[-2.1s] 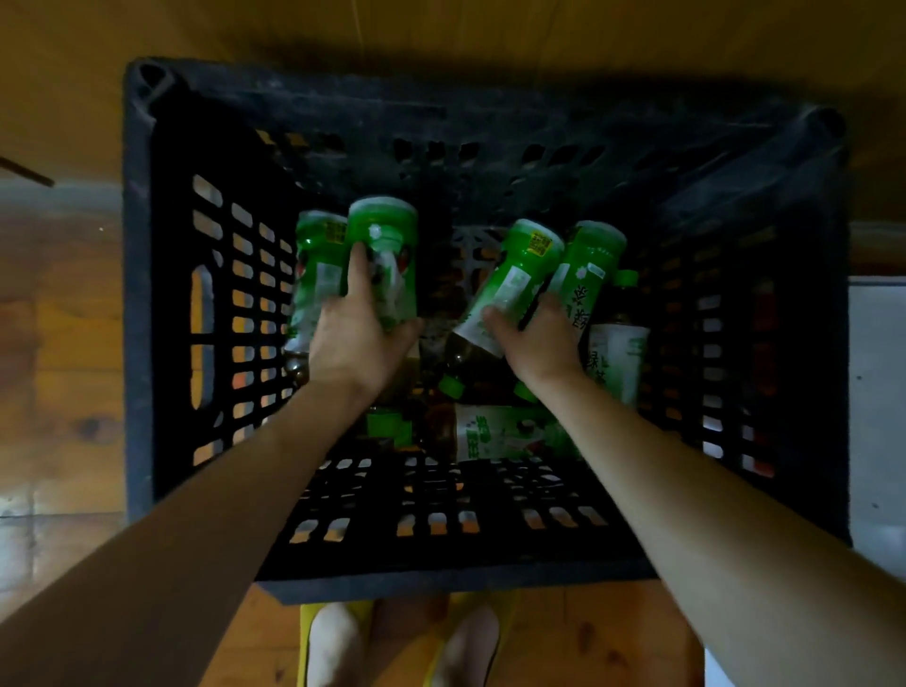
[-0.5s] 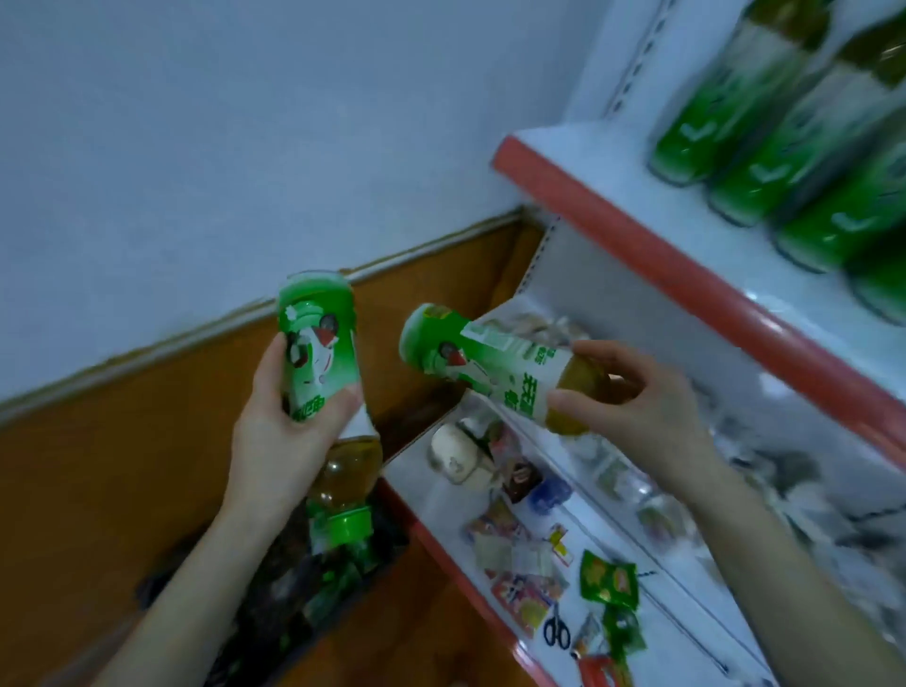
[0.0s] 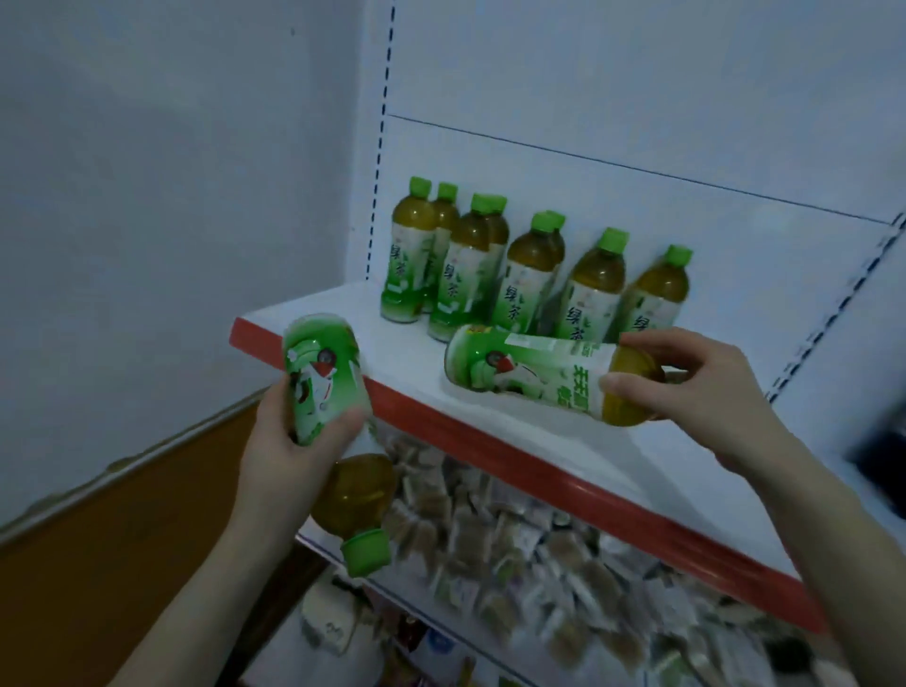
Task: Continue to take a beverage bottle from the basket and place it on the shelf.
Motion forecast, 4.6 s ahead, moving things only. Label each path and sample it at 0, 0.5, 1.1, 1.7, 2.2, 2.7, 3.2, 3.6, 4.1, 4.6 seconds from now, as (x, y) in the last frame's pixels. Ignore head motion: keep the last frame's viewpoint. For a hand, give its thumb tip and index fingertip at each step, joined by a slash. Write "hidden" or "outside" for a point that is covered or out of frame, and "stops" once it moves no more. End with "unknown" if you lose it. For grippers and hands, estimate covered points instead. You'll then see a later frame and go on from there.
green tea bottle: (337, 436) (486, 380) (488, 354) (479, 345) stops
green tea bottle: (559, 374) (702, 375) (702, 382) (692, 371) (688, 369) (679, 371) (670, 350) (667, 349) (649, 340) (649, 338)
left hand: (353, 410)/(311, 372) (512, 355)/(444, 339) (512, 334)/(452, 321) (497, 326)/(446, 313) stops
right hand: (597, 378)/(612, 342) (713, 324)/(727, 273) (691, 384)/(715, 313) (681, 359)/(705, 331) (674, 379)/(694, 346) (647, 416)/(666, 373) (621, 376)/(669, 365) (638, 404)/(661, 369) (619, 387)/(643, 358) (618, 385)/(643, 357)

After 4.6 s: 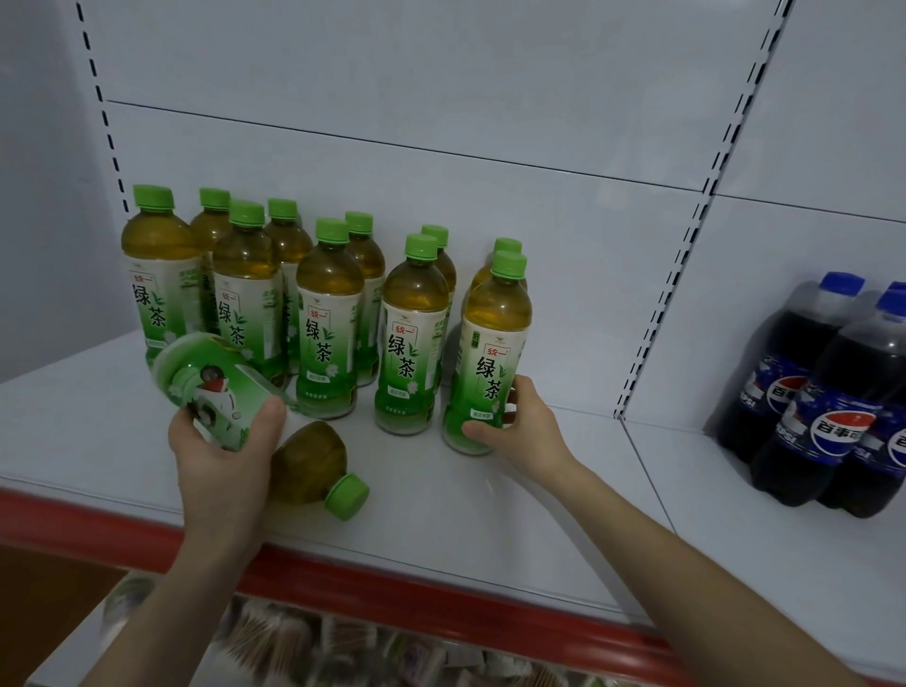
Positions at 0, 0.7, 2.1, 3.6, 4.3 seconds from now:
green tea bottle: (256, 422) (240, 415) (303, 378) outside (55, 306)
left hand: (271, 393)/(201, 383) (259, 387)/(187, 375) (305, 369)/(241, 347) outside/(5, 323) outside/(29, 427)
right hand: (463, 420)/(490, 375) (459, 416)/(486, 371) (393, 413)/(384, 371) outside/(90, 253) (66, 345)/(91, 282)

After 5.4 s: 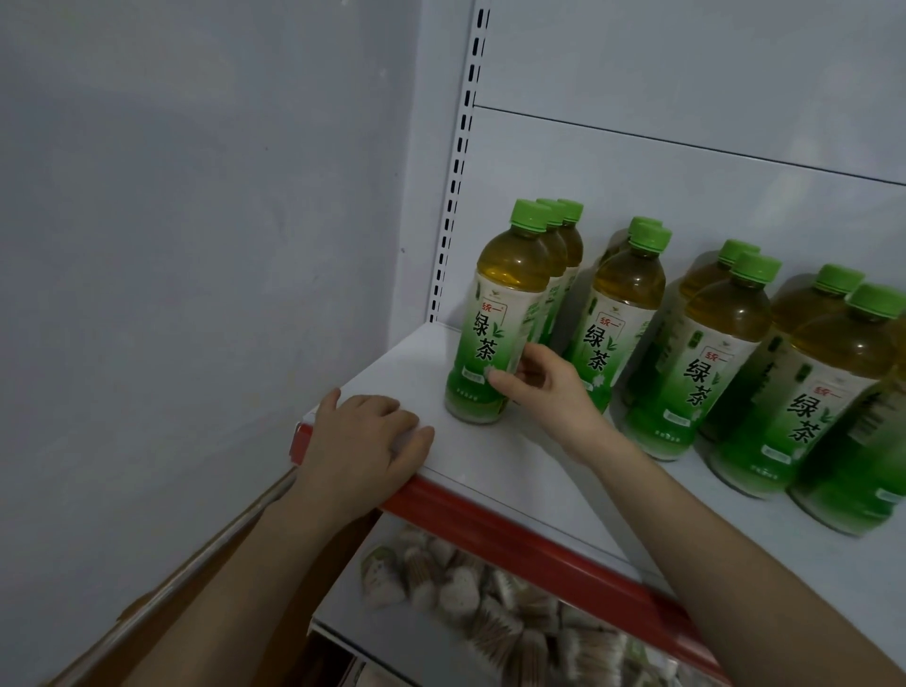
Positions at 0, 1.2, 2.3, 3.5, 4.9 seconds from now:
left hand: (427, 426)/(415, 433) (426, 427)/(413, 434) outside outside outside
right hand: (491, 373)/(492, 343) (495, 371)/(499, 341) outside/(217, 619) outside outside

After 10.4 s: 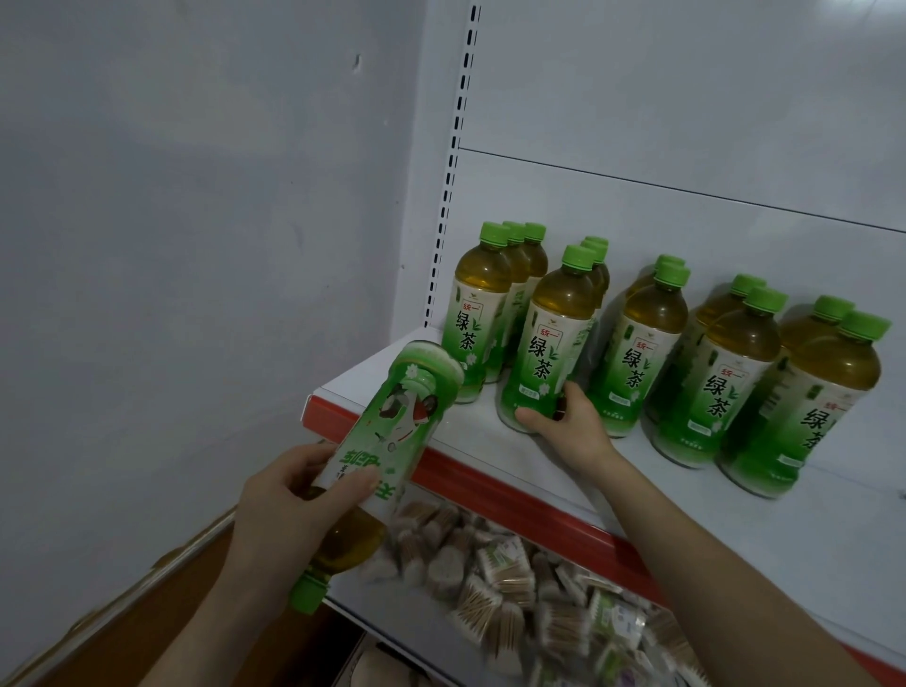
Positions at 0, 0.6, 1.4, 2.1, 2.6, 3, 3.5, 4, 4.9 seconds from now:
green tea bottle: (551, 341) (550, 341) (605, 334) stops
green tea bottle: (377, 467) (396, 467) (608, 422) (614, 414) (680, 396) (702, 397) (733, 431) (708, 399) (642, 380)
left hand: (376, 466)/(360, 448) (390, 468)/(376, 450) (561, 407)/(518, 374) (531, 358)/(525, 350) (658, 305)/(615, 265) (695, 298)/(680, 272) (743, 320)/(706, 282) (739, 342)/(702, 268) (577, 491)/(550, 488)
right hand: (519, 409)/(540, 376) (515, 409)/(534, 379) (714, 369)/(693, 339) (659, 483)/(672, 375) (719, 484)/(659, 434) (685, 461)/(690, 393) (782, 488)/(677, 433) (710, 453)/(714, 403) (620, 436)/(655, 414)

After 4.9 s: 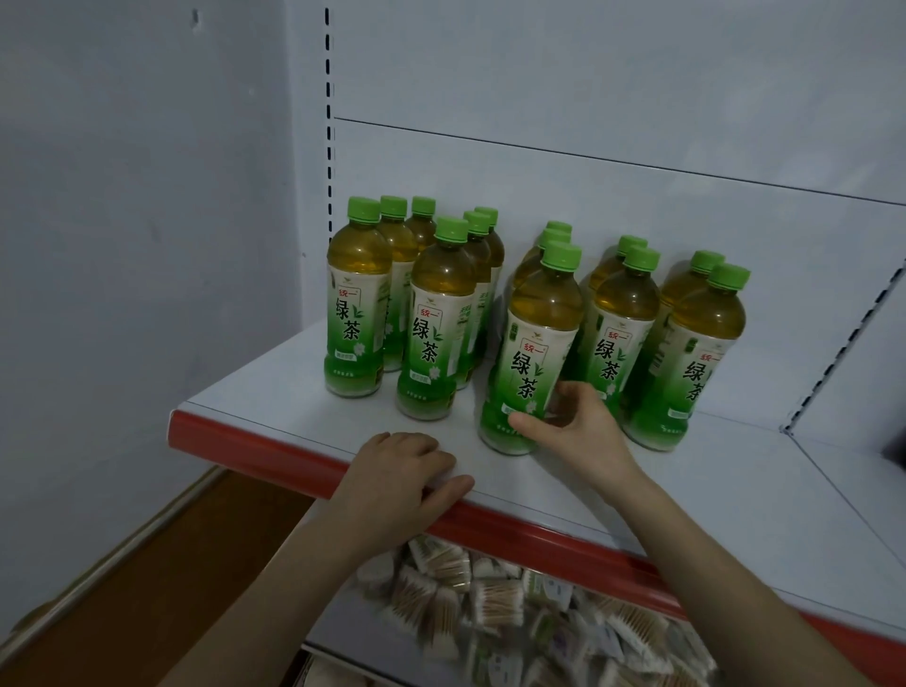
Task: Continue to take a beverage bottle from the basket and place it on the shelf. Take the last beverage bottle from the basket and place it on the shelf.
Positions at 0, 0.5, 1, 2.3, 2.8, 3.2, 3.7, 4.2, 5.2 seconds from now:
left hand: (469, 475)/(449, 474) (468, 476)/(450, 473) (467, 478)/(448, 474) outside outside outside outside outside outside
right hand: (513, 412)/(549, 384) (501, 405)/(512, 374) (501, 403)/(514, 375) outside outside outside outside outside outside

